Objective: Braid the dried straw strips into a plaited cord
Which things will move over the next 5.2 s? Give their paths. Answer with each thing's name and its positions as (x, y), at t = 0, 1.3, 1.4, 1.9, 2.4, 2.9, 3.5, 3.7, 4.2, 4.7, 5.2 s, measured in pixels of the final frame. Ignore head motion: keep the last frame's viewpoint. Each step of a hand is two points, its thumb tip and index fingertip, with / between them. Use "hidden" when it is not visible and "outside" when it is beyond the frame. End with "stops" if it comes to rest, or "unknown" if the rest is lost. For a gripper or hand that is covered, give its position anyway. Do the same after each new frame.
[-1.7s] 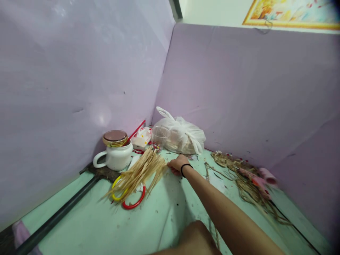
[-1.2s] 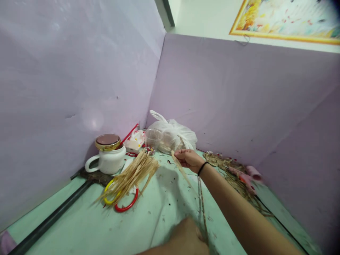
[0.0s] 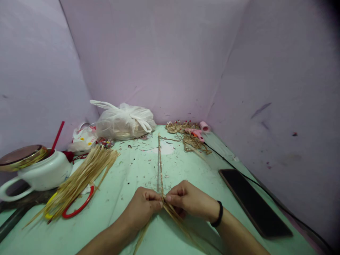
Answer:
single dried straw strip: (176, 218) (169, 231) (170, 232) (155, 231) (149, 233) (146, 238) hidden hidden hidden hidden hidden
left hand: (163, 205)/(157, 212) (158, 209)/(158, 216) (158, 208)/(159, 216) (162, 201)/(163, 212) (157, 206)/(156, 214) (151, 207)/(149, 219) (161, 205)/(161, 218) (160, 211)/(164, 216) (157, 214)/(158, 220) (159, 216)/(161, 217) (160, 216)/(160, 221)
right hand: (165, 199)/(175, 210) (165, 207)/(166, 213) (164, 208)/(166, 211) (159, 203)/(166, 204) (161, 207)/(164, 208) (158, 208)/(161, 213) (159, 214)/(162, 207) (162, 213)/(162, 204) (168, 213)/(167, 218) (162, 220)/(169, 231) (166, 212)/(169, 215)

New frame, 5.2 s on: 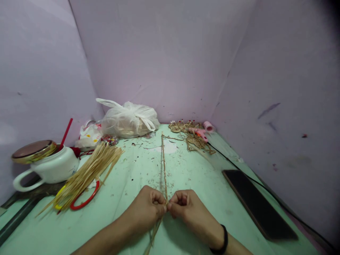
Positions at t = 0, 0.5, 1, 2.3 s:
left hand: (163, 212)/(164, 216) (165, 225)/(161, 242) (161, 196)/(161, 203) (163, 214)/(162, 217)
right hand: (169, 208)/(172, 211) (168, 209)/(169, 211) (163, 207)/(168, 211) (179, 179)/(182, 193)

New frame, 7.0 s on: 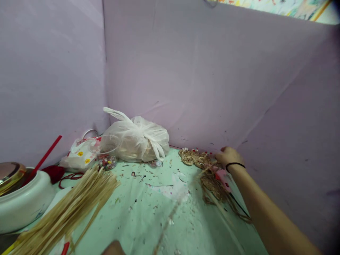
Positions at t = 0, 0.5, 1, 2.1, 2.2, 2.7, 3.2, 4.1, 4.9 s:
braided straw cord: hidden (146, 196) (162, 173) (162, 188) (163, 190) (162, 195) (166, 186) (173, 167) (171, 167)
right hand: (213, 151)/(216, 149) (153, 201)/(154, 201) (165, 179)/(170, 192) (165, 185)/(165, 192) (166, 187)/(164, 194) (167, 194)/(162, 202) (169, 183)/(170, 183) (175, 165)/(174, 165) (174, 165)/(172, 164)

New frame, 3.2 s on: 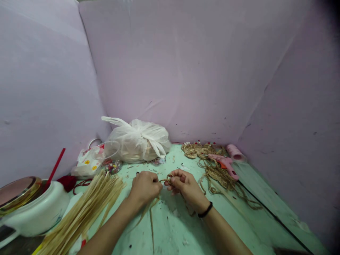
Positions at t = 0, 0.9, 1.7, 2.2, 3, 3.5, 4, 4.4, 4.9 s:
braided straw cord: (167, 181) (175, 163) (174, 164) (174, 166) (175, 166) stops
left hand: (157, 184)/(157, 189) (170, 171)/(170, 170) (170, 170)/(170, 171) (171, 173)/(171, 172) (169, 174)/(171, 175) (172, 176)/(169, 176) (172, 175)/(169, 175) (169, 176)/(170, 179) unknown
right hand: (168, 178)/(170, 178) (177, 160)/(176, 161) (177, 161)/(175, 160) (177, 169)/(173, 166) (186, 177)/(183, 179) (188, 171)/(184, 171) (174, 176)/(173, 175) (173, 175)/(174, 176) (176, 178)/(176, 179)

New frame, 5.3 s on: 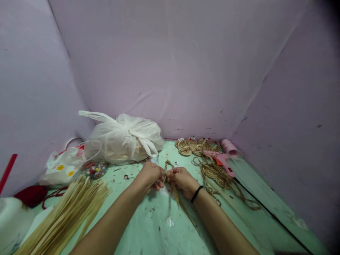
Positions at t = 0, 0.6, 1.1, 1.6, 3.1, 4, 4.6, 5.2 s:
left hand: (162, 175)/(165, 173) (166, 179)/(162, 181) (164, 174)/(162, 178) (165, 174)/(163, 177) (165, 175)/(166, 177) (163, 176)/(164, 175) (165, 185)/(166, 188) (163, 172)/(165, 169)

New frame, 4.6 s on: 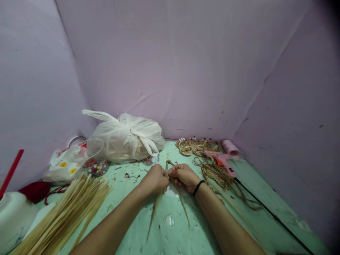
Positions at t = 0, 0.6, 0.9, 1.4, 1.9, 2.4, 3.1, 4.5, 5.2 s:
left hand: (165, 184)/(167, 187) (163, 171)/(165, 168) (170, 174)/(171, 177) (168, 176)/(164, 178) (163, 175)/(162, 175) (164, 177)/(162, 178) (165, 177)/(160, 176) unknown

